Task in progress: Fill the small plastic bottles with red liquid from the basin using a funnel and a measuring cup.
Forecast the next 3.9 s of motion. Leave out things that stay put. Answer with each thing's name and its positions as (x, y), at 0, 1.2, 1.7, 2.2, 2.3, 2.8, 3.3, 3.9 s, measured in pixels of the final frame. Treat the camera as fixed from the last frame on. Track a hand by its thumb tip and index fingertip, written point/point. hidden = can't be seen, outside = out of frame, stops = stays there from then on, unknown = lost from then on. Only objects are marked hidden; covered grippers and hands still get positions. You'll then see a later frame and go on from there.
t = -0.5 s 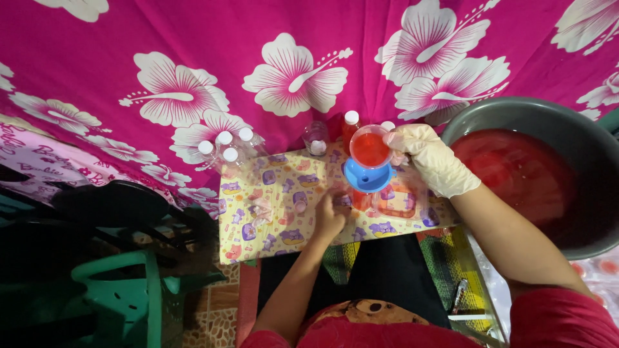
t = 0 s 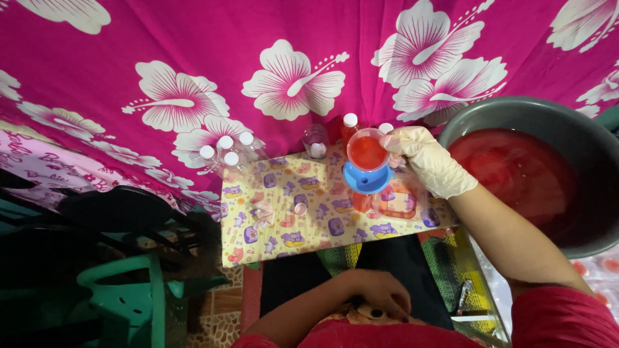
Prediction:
left hand: (405, 317)/(408, 319) (369, 216)/(356, 194) (369, 214)/(358, 193) stops
right hand: (382, 139)/(396, 160) (370, 141)/(382, 158) stops

